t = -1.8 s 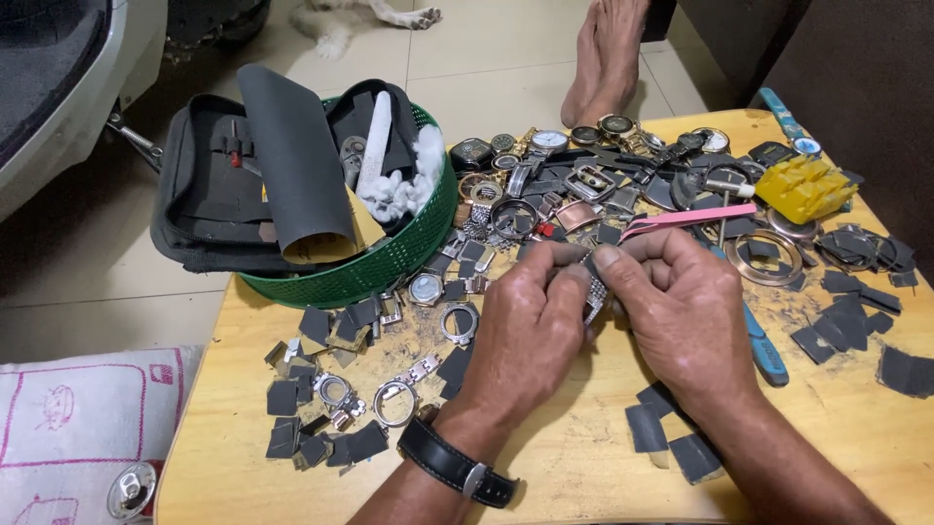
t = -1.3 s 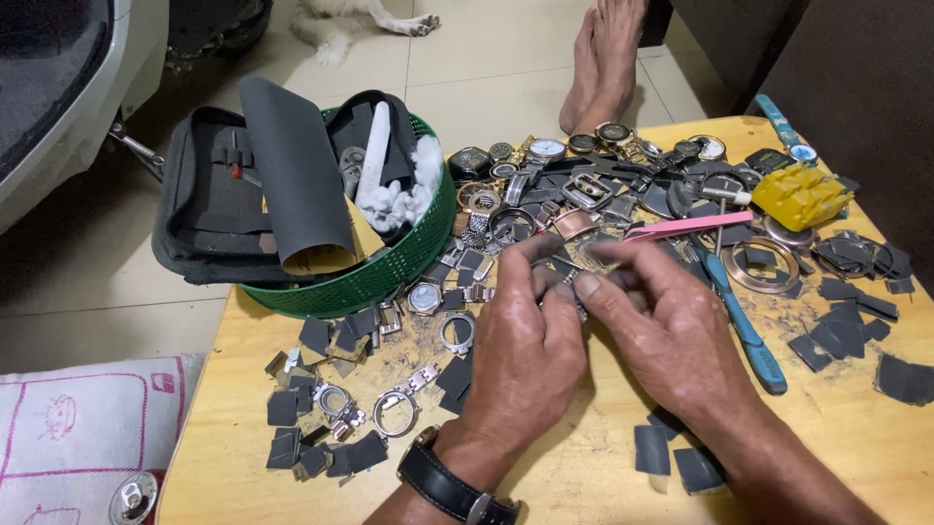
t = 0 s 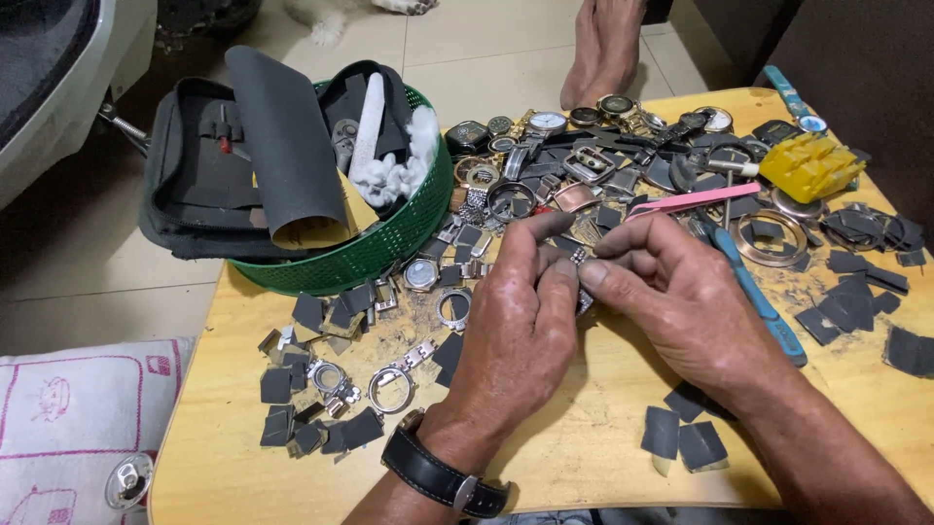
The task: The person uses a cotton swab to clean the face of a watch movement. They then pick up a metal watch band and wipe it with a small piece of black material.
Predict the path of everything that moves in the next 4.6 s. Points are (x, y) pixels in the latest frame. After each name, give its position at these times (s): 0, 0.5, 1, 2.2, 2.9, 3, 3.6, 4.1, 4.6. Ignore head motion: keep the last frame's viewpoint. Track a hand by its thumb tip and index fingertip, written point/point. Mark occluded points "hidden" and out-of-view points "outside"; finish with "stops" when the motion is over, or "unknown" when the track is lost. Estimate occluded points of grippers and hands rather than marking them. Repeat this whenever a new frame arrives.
silver metal watch band: (581, 277) (596, 260) (605, 256) (600, 273) (594, 268) (595, 257) (595, 264) (590, 245) (592, 242)
left hand: (562, 269)/(571, 221) (578, 277)/(588, 281) (595, 276)/(597, 288) (590, 273)/(595, 281) (578, 272)/(587, 284) (580, 267)/(584, 282) (584, 263)/(585, 277) (578, 259)/(586, 270) (577, 257)/(590, 263)
right hand: (597, 278)/(598, 258) (621, 277)/(619, 228) (622, 272)/(622, 220) (614, 245)/(622, 216) (604, 254)/(602, 231) (607, 254)/(614, 201) (611, 244)/(622, 213) (606, 252)/(615, 206) (614, 252)/(621, 209)

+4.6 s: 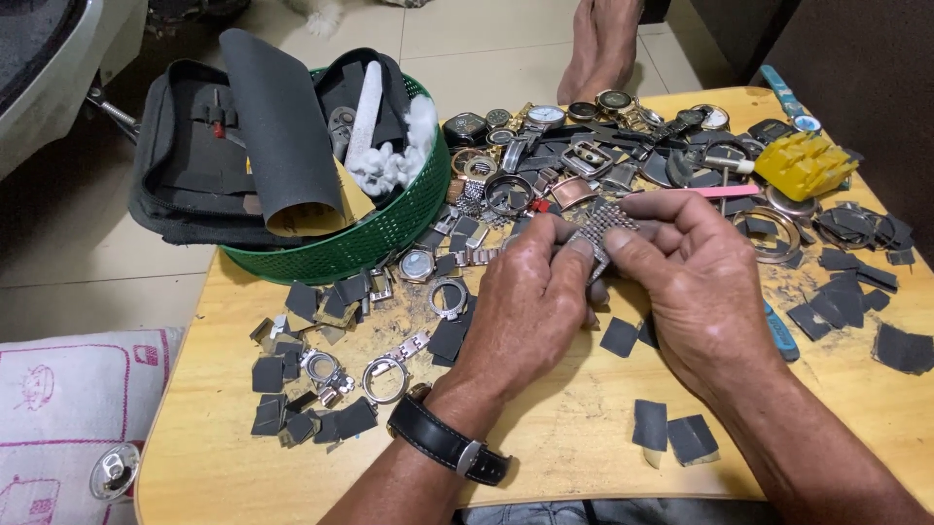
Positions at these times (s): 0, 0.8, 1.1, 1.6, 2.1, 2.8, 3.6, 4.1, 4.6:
silver metal watch band: (597, 233) (603, 256) (601, 250) (576, 258) (596, 248) (596, 243) (603, 247) (608, 258) (594, 254)
small black sandpaper piece: hidden hidden hidden hidden (609, 231) (613, 226) (606, 212) (608, 213) (602, 232)
left hand: (582, 248)/(595, 255) (592, 257)/(599, 269) (588, 254)/(597, 268) (606, 255)/(587, 228) (583, 252)/(593, 248) (579, 248)/(589, 249) (581, 248)/(589, 252) (588, 252)/(595, 257) (577, 247)/(585, 262)
right hand: (618, 245)/(627, 202) (617, 228)/(625, 202) (619, 231)/(626, 206) (623, 229)/(633, 202) (618, 238)/(624, 199) (617, 237)/(621, 200) (629, 226)/(620, 201) (631, 228)/(618, 189) (620, 243)/(607, 222)

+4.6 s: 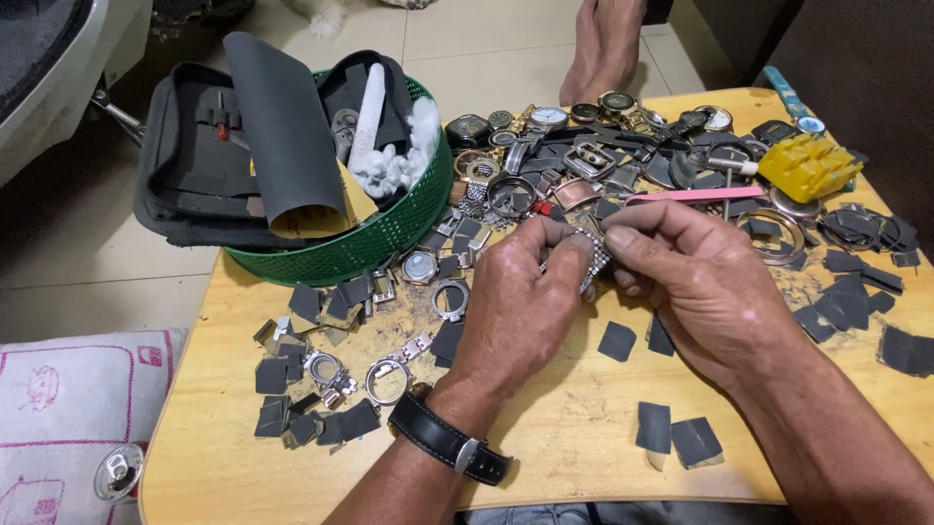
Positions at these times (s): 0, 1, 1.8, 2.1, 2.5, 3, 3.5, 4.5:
silver metal watch band: (595, 255) (602, 263) (583, 234) (587, 245) (585, 239) (599, 262) stops
small black sandpaper piece: (603, 233) (596, 234) (592, 250) (594, 237) (590, 236) (596, 230) (593, 229) (605, 230)
left hand: (578, 249)/(586, 264) (597, 257)/(605, 255) (572, 245)/(577, 237) (574, 249)/(586, 252) (573, 245)/(585, 243) (587, 252)/(603, 248) (586, 245)/(601, 239) (583, 254)/(591, 266)
right hand: (621, 244)/(608, 224) (616, 234)/(606, 228) (607, 254)/(613, 195) (607, 245)/(608, 227) (604, 241)/(609, 243) (607, 240)/(602, 236) (612, 238)/(607, 238) (618, 246)/(615, 210)

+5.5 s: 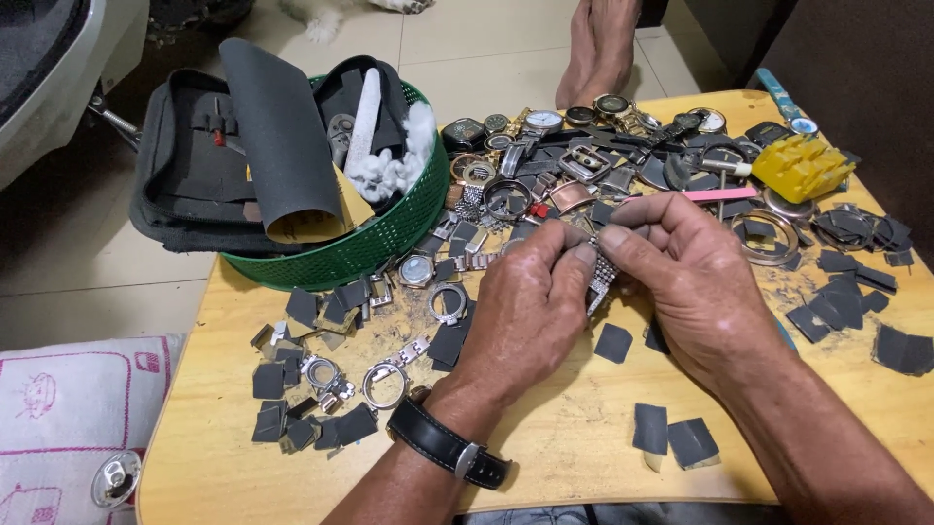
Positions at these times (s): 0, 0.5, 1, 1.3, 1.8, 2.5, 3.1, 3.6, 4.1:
silver metal watch band: (600, 277) (598, 277) (596, 263) (601, 272) (616, 267) (608, 273) (599, 266) (588, 258) (584, 244)
right hand: (613, 244)/(614, 216) (602, 243)/(593, 224) (614, 247)/(611, 213) (613, 244)/(609, 216) (632, 224)/(624, 206) (618, 235)/(614, 212) (616, 241)/(606, 223) (607, 242)/(597, 233) (607, 252)/(607, 213)

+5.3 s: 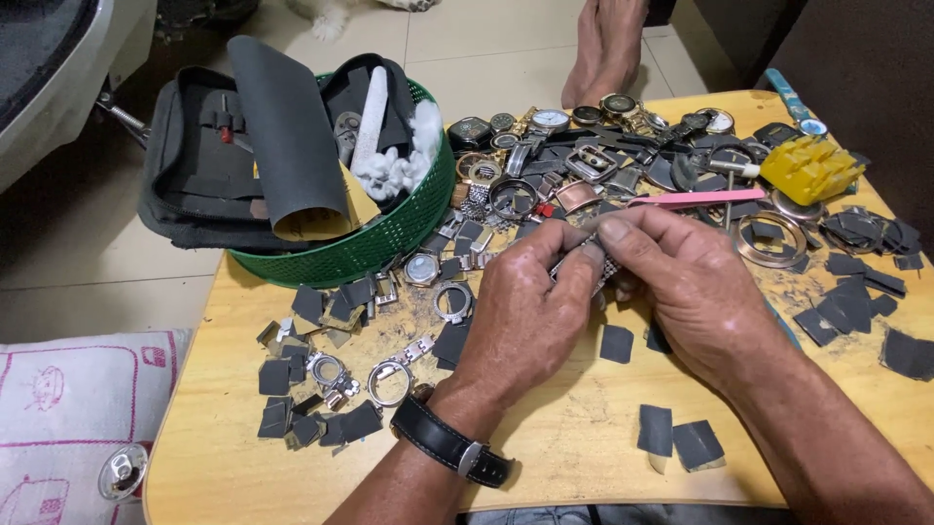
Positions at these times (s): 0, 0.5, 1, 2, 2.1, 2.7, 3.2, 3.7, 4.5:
silver metal watch band: (598, 267) (600, 263) (610, 269) (589, 257) (591, 253) (609, 274) (593, 244) (596, 250) (590, 234)
left hand: (592, 254)/(598, 269) (586, 258)/(589, 281) (596, 262)/(598, 283) (568, 256)/(582, 273) (568, 254)/(582, 274) (592, 265)/(596, 286) (565, 251)/(578, 275) (574, 252)/(582, 275) (566, 243)/(582, 261)
right hand: (611, 237)/(591, 240) (617, 240)/(603, 202) (617, 231)/(616, 210) (605, 260)/(603, 213) (601, 260)/(601, 218) (612, 230)/(617, 209) (601, 259)/(600, 217) (611, 234)/(616, 213) (598, 248)/(613, 207)

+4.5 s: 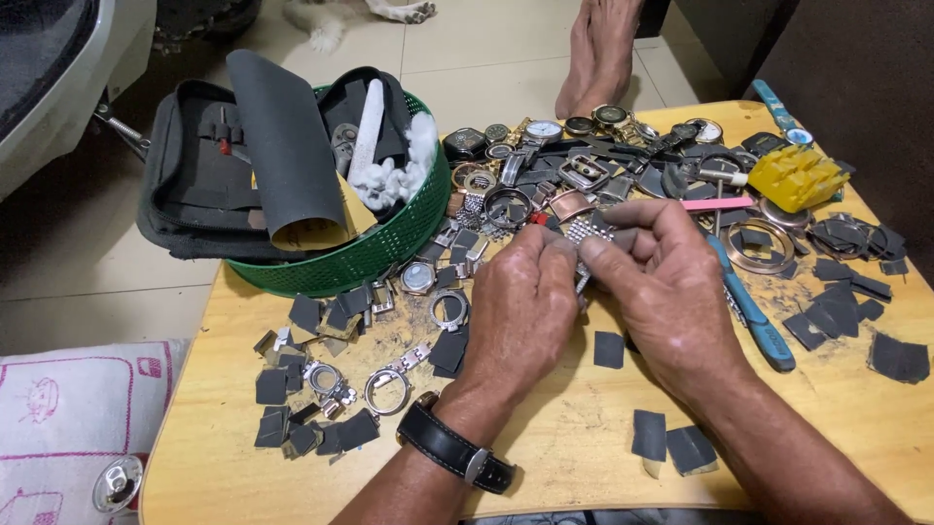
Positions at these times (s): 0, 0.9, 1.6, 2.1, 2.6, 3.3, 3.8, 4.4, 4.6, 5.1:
silver metal watch band: (584, 242) (593, 276) (587, 265) (584, 265) (587, 261) (576, 249) (571, 244) (581, 262) (590, 273) (585, 263)
small black sandpaper piece: hidden (593, 226) (601, 237) (607, 230) (607, 234) (603, 248) (583, 261) (595, 252) (594, 250) (614, 248)
left hand: (560, 251)/(576, 269) (569, 269)/(583, 292) (575, 270)/(588, 278) (595, 280)/(588, 277) (588, 271)/(591, 275) (564, 254)/(578, 261) (560, 256)/(576, 261) (564, 257)/(579, 263) (575, 268)/(587, 276) (571, 257)/(583, 272)
right hand: (592, 257)/(606, 216) (602, 239)/(604, 228) (613, 257)/(605, 218) (615, 242)/(612, 220) (615, 244)/(611, 225) (617, 243)/(616, 228) (595, 262)/(596, 236) (603, 258)/(599, 238) (602, 258)/(594, 236) (627, 255)/(623, 233)

